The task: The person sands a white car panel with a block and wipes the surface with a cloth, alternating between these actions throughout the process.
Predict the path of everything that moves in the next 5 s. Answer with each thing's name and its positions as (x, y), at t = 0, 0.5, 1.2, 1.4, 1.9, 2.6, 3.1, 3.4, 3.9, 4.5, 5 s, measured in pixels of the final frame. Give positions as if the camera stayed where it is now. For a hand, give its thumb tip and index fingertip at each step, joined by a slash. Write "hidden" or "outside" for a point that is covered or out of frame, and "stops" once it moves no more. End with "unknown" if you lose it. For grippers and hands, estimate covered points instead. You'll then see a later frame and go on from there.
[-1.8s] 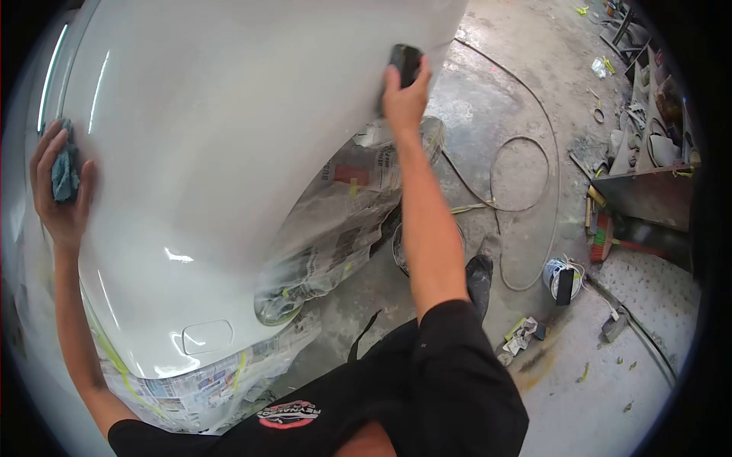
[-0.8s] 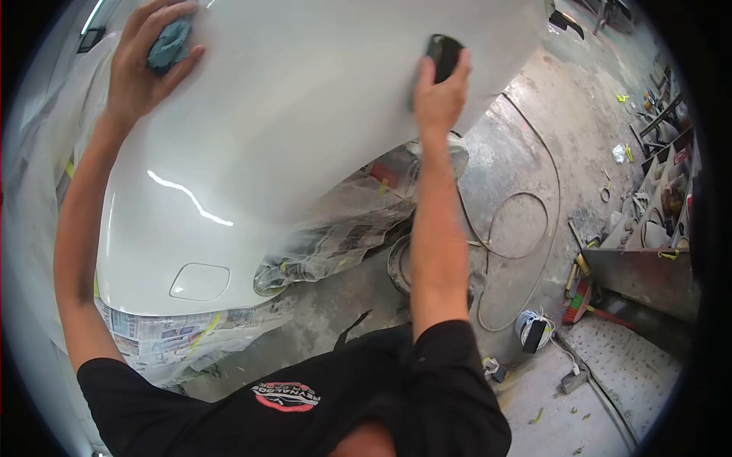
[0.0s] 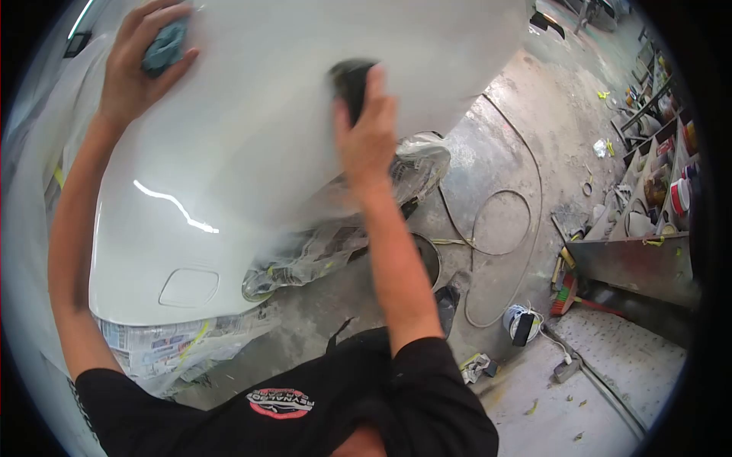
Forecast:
black sanding block: (355, 91) (416, 62) (457, 80) (452, 75) (440, 70) (365, 128) (385, 124) (429, 104) (394, 126) (432, 95) (446, 69)
right hand: (344, 101)/(386, 68) (392, 67)/(434, 51) (454, 68)/(480, 72) (436, 66)/(468, 70) (425, 62)/(455, 62) (359, 121)/(404, 103) (380, 120)/(419, 107) (419, 100)/(452, 98) (395, 119)/(431, 113) (417, 92)/(448, 86) (428, 61)/(459, 57)

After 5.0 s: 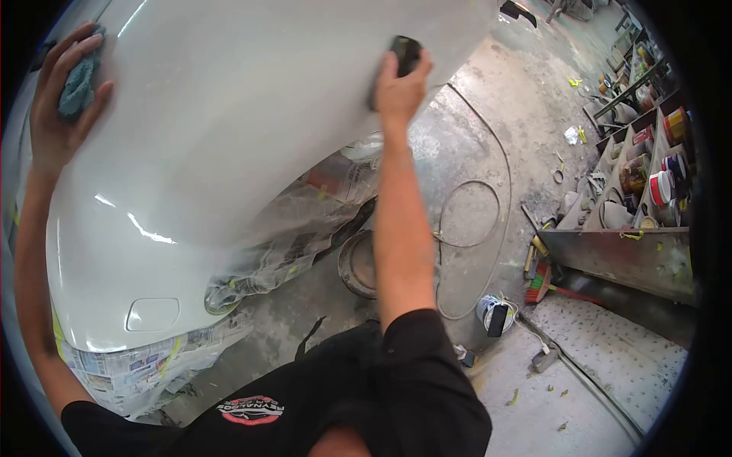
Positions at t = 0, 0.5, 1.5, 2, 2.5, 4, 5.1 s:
black sanding block: (400, 64) (407, 61) (399, 64) (411, 65) hidden (371, 151) (276, 100)
blue cloth: (79, 85) (79, 83) (78, 86) (80, 85) (156, 172) (238, 220) hidden
left hand: (96, 76)/(97, 35) (95, 78)/(96, 37) (100, 73)/(97, 33) (101, 76)/(100, 32) (151, 178)/(168, 136) (250, 227)/(236, 215) (127, 4)/(116, 7)
right hand: (379, 56)/(417, 50) (393, 49)/(425, 47) (380, 54)/(416, 55) (399, 52)/(431, 55) (463, 345)/(475, 342) (357, 142)/(400, 119) (269, 94)/(316, 58)

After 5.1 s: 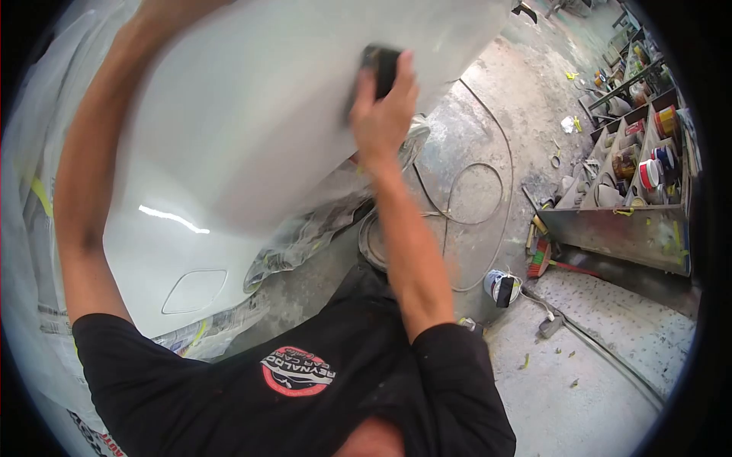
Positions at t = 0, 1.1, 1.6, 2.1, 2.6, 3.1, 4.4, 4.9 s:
black sanding block: (375, 78) (429, 64) (418, 65) (364, 84) (392, 71) (349, 97) hidden hidden
right hand: (369, 72)/(414, 51) (420, 47)/(455, 43) (395, 66)/(431, 53) (355, 87)/(395, 60) (367, 83)/(403, 53) (348, 98)/(385, 66) unknown

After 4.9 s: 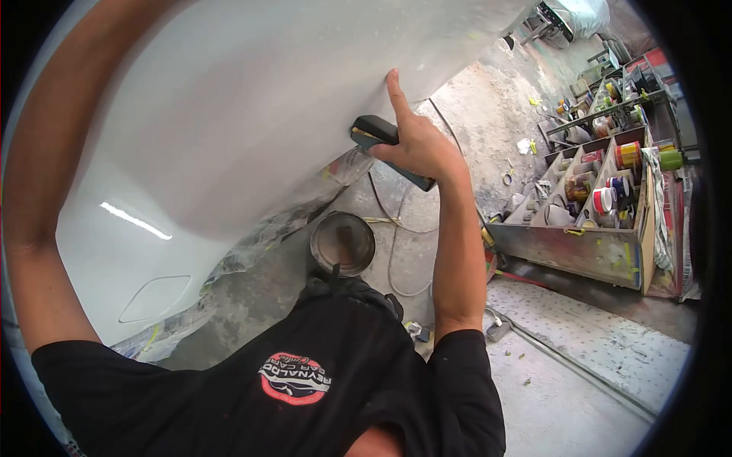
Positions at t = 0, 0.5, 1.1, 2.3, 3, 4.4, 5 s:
black sanding block: hidden hidden (437, 91) (395, 122) (372, 146) (386, 135) (377, 135)

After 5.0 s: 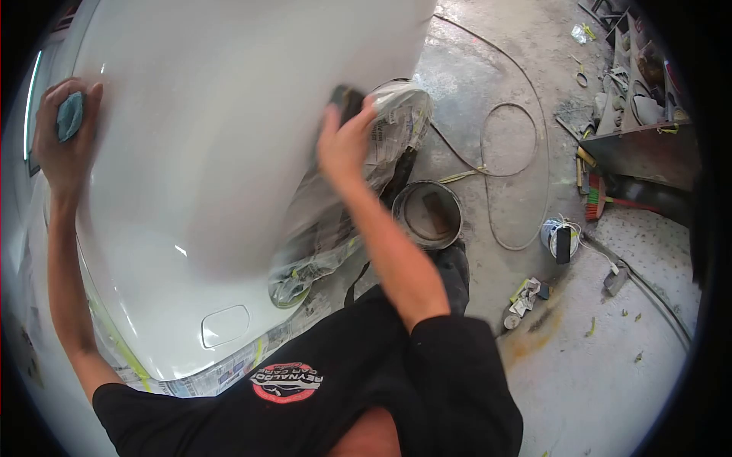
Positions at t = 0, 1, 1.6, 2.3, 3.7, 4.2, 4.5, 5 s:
black sanding block: (344, 113) (350, 117) (347, 125) (373, 86) hidden hidden hidden (546, 242)
blue cloth: (70, 117) (69, 113) (67, 115) (68, 116) hidden hidden hidden (173, 196)
right hand: (340, 98)/(381, 91) (338, 108)/(371, 104) (348, 103)/(379, 101) (359, 77)/(392, 74) unknown

